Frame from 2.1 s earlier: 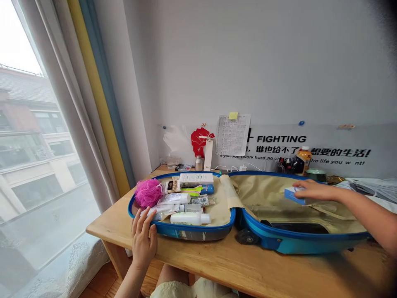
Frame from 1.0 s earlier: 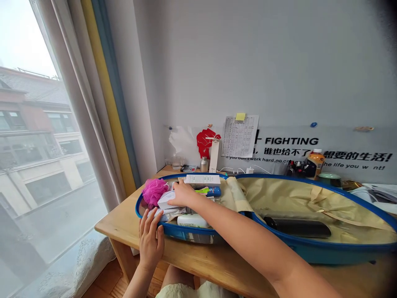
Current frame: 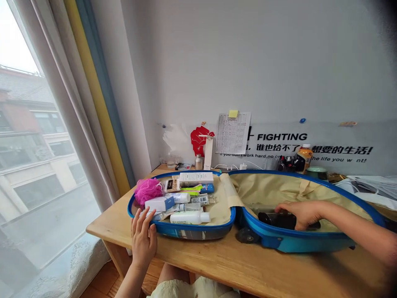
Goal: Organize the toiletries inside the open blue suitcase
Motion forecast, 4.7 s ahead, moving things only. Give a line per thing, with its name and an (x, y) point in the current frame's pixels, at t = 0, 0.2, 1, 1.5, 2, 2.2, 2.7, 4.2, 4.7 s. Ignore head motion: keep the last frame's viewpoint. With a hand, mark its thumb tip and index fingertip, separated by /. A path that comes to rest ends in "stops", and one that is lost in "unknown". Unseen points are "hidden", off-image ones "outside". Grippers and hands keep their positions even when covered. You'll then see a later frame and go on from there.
blue suitcase: (239, 210) (239, 210) (239, 210) (239, 210) (239, 210) (239, 210) (239, 210) (237, 211) (214, 210)
black cylindrical bottle: (287, 220) (291, 223) (194, 203) stops
left hand: (151, 224)/(154, 209) (151, 224)/(154, 210) (151, 224)/(154, 210) (151, 225)/(154, 210) (151, 224)/(154, 210) (151, 224)/(154, 209) (151, 224)/(154, 210) (193, 228)/(189, 226) (156, 224)/(153, 222)
right hand: (299, 224)/(280, 210) (298, 226)/(286, 218) (202, 210)/(194, 196) (249, 190)/(252, 192) unknown

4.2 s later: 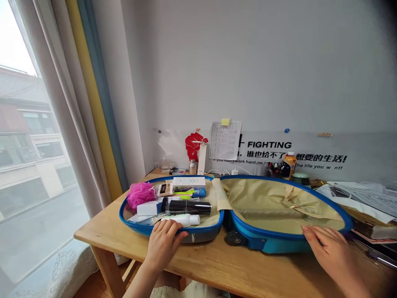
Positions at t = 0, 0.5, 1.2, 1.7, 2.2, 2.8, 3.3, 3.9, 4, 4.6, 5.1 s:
blue suitcase: (227, 214) (206, 213) (193, 212) stops
black cylindrical bottle: (187, 207) (187, 207) (187, 207) (147, 203) (169, 176) (232, 234) stops
long white box: (189, 181) (189, 181) (189, 181) (189, 181) (189, 181) (189, 181) (189, 181) (164, 180) (163, 179) (186, 166) (231, 211)
left hand: (185, 230)/(181, 229) (149, 228)/(145, 226) (127, 223)/(126, 222) (132, 205)/(146, 193) (156, 188)/(161, 175) (217, 240)/(223, 228) (226, 231)/(224, 223) (166, 183)/(166, 174) (165, 182)/(164, 175) (180, 172)/(184, 162) (226, 217)/(229, 202)
right hand: (300, 228)/(303, 237) (265, 234)/(272, 252) (250, 240)/(242, 233) (279, 238)/(267, 227) (279, 238)/(268, 230) (279, 238)/(269, 231) stops

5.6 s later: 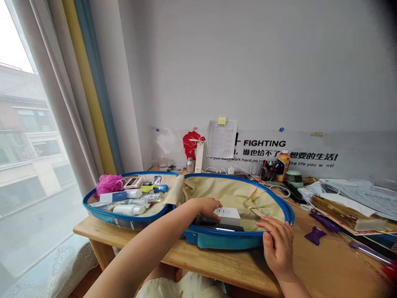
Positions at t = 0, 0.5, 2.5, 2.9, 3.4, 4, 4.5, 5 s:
small white and blue box: (114, 197) (114, 197) hidden (198, 170) (261, 214) (258, 222) (253, 221) (253, 221)
right hand: (266, 231)/(257, 225) (266, 232)/(257, 225) (266, 232)/(257, 225) (266, 231)/(258, 223) (264, 231)/(281, 218) (266, 232)/(266, 218) (266, 231)/(260, 221) (265, 231)/(259, 222)

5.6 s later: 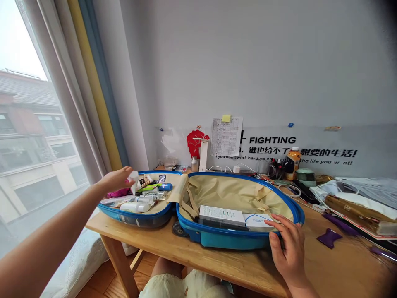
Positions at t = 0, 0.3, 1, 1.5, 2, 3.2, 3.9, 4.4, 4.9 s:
toothpaste tube: (133, 180) (155, 161) (232, 199) (244, 203) stops
small clear glass bottle: (158, 195) (158, 195) (158, 195) (158, 195) (158, 195) (161, 186) (213, 196) (210, 201) (208, 201)
left hand: (135, 182)/(135, 176) (157, 159)/(153, 149) (228, 196)/(224, 192) (235, 208)/(234, 192) (176, 184)/(174, 180) (159, 190)/(163, 180) (213, 200)/(214, 193) (211, 205)/(210, 200) (201, 186)/(207, 181)

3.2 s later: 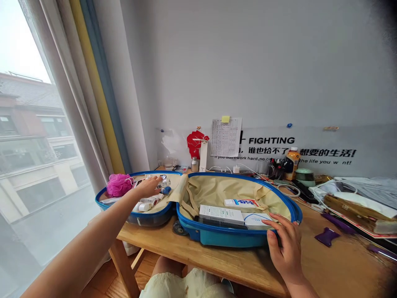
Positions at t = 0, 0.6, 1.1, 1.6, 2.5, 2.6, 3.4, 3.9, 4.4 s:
small clear glass bottle: (161, 185) (212, 196) (209, 201) stops
white plastic bottle: (141, 206) (141, 206) (141, 206) (141, 206) (138, 206) (141, 199) (208, 186) (207, 192) (209, 195)
left hand: (160, 190)/(163, 181) (212, 200)/(213, 193) (210, 204)/(209, 200) (200, 185)/(206, 181) (133, 213)/(140, 202) (135, 208)/(140, 197) (207, 192)/(206, 185) (203, 197)/(203, 192) (205, 200)/(205, 196)

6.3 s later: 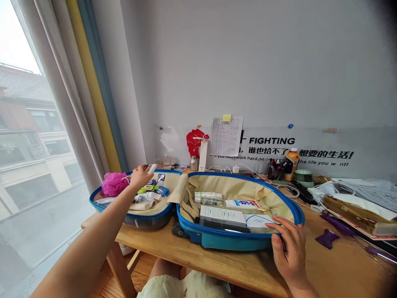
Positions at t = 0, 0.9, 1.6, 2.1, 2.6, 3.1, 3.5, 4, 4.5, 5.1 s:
pack of cotton swabs: (149, 171) (255, 216) (259, 219) stops
small blue bottle: (163, 191) (163, 191) (163, 191) (163, 191) (174, 172) (219, 200) (216, 203) (213, 204) stops
lime green comb: (147, 190) (147, 190) (147, 190) (147, 190) (147, 190) (147, 190) (147, 190) (147, 190) (142, 191) (194, 177)
left hand: (153, 172)/(147, 165) (258, 226)/(249, 209) (181, 180)/(180, 175) (163, 194)/(164, 187) (172, 178)/(171, 170) (215, 205)/(215, 196) (212, 207)/(214, 199) (167, 174)/(169, 173) (139, 194)/(137, 189) (191, 178)/(191, 176)

